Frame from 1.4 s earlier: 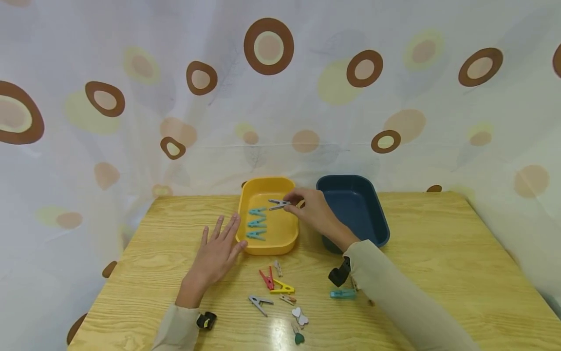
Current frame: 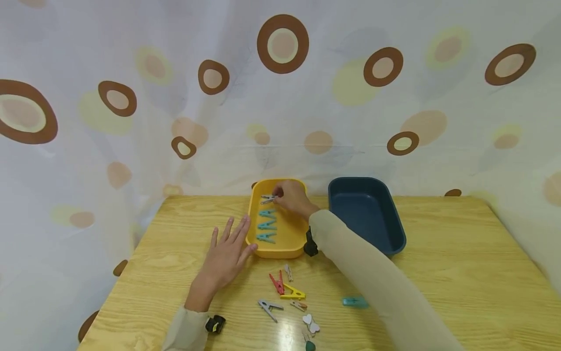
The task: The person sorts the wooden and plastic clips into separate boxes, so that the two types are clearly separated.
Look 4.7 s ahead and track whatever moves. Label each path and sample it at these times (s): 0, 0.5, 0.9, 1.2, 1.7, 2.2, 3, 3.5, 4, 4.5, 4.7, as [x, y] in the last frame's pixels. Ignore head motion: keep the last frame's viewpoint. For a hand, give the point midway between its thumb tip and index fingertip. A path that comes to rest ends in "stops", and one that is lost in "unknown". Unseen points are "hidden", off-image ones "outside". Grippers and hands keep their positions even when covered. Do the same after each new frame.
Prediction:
light blue plastic clothespin: [355, 301] [355, 301] [355, 301] [355, 301] [355, 301] [355, 301] [355, 301] [354, 303] [356, 302] [358, 290] [359, 286]
right hand: [280, 198] [281, 196] [282, 195] [287, 201] [309, 225] [338, 253] [358, 289] [359, 298] [359, 298] [359, 285] [361, 279]

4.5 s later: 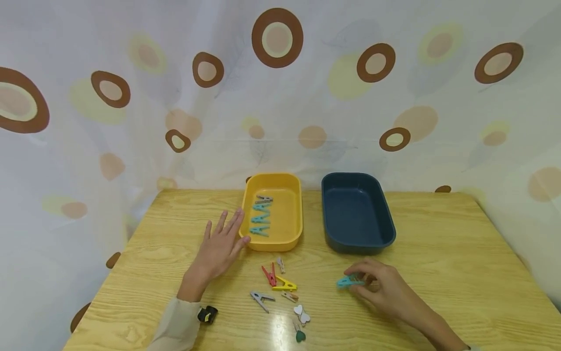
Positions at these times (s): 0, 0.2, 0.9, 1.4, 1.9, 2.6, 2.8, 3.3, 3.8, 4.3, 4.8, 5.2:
light blue plastic clothespin: [349, 282] [349, 278] [329, 251] [307, 232] [291, 223] [282, 224] [282, 224] [284, 232] stops
right hand: [350, 277] [352, 271] [338, 248] [318, 231] [303, 222] [292, 222] [291, 222] [295, 222] [301, 235] [303, 258] [297, 272] [295, 281]

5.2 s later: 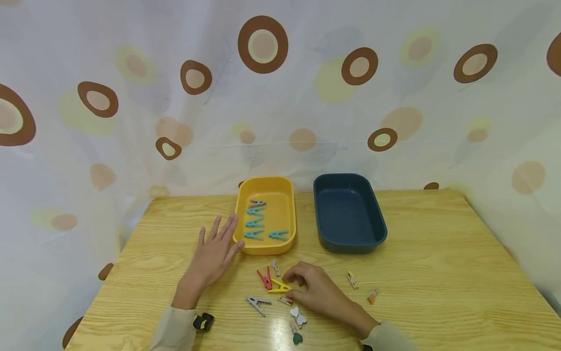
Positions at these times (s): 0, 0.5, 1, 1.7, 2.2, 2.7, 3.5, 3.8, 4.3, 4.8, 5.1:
yellow plastic clothespin: [280, 288] [281, 288] [282, 278] [283, 255] [280, 237] [277, 221] [276, 214] [275, 215] [276, 223] stops
right hand: [289, 283] [289, 284] [293, 276] [293, 254] [291, 236] [287, 220] [285, 212] [284, 213] [285, 212] [286, 218] [284, 229]

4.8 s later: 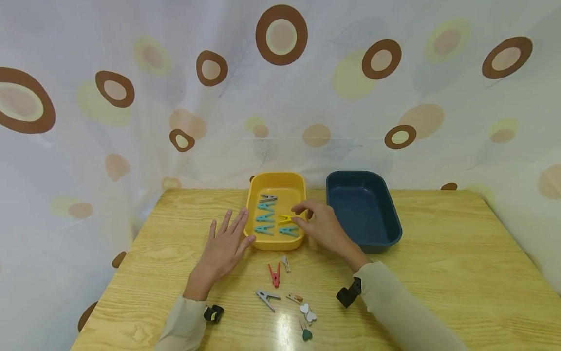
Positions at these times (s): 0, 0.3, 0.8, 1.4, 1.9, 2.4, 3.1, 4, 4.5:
gray plastic clothespin: [266, 297] [266, 297] [266, 297] [266, 297] [266, 297] [265, 297] [269, 278] [284, 242] [288, 226]
right hand: [298, 214] [296, 226] [290, 253] [280, 284] [276, 298] [276, 297] [284, 277] [297, 242] [300, 226]

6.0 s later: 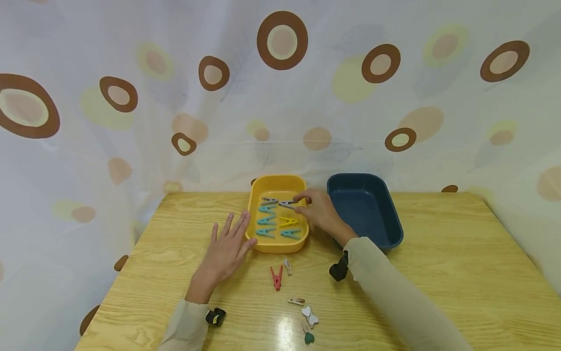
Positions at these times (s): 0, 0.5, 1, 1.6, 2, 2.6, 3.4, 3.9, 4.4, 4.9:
right hand: [300, 204] [297, 204] [298, 203] [295, 205] [297, 220] [292, 248] [280, 273] [281, 277] stops

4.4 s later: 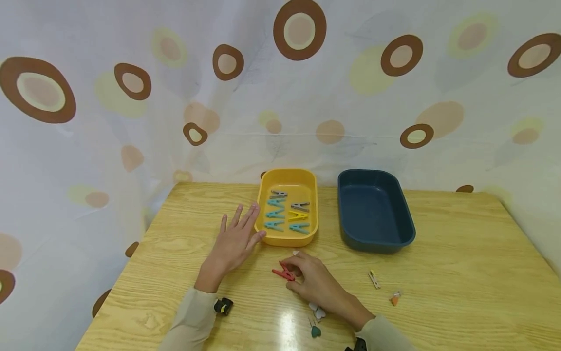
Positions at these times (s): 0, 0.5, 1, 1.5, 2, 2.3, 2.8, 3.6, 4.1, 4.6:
red plastic clothespin: [285, 274] [284, 276] [285, 269] [294, 253] [306, 229] [308, 217] [307, 200] [300, 187] [300, 188] [299, 194]
right hand: [290, 270] [292, 271] [295, 266] [303, 251] [315, 229] [317, 218] [316, 200] [309, 188] stops

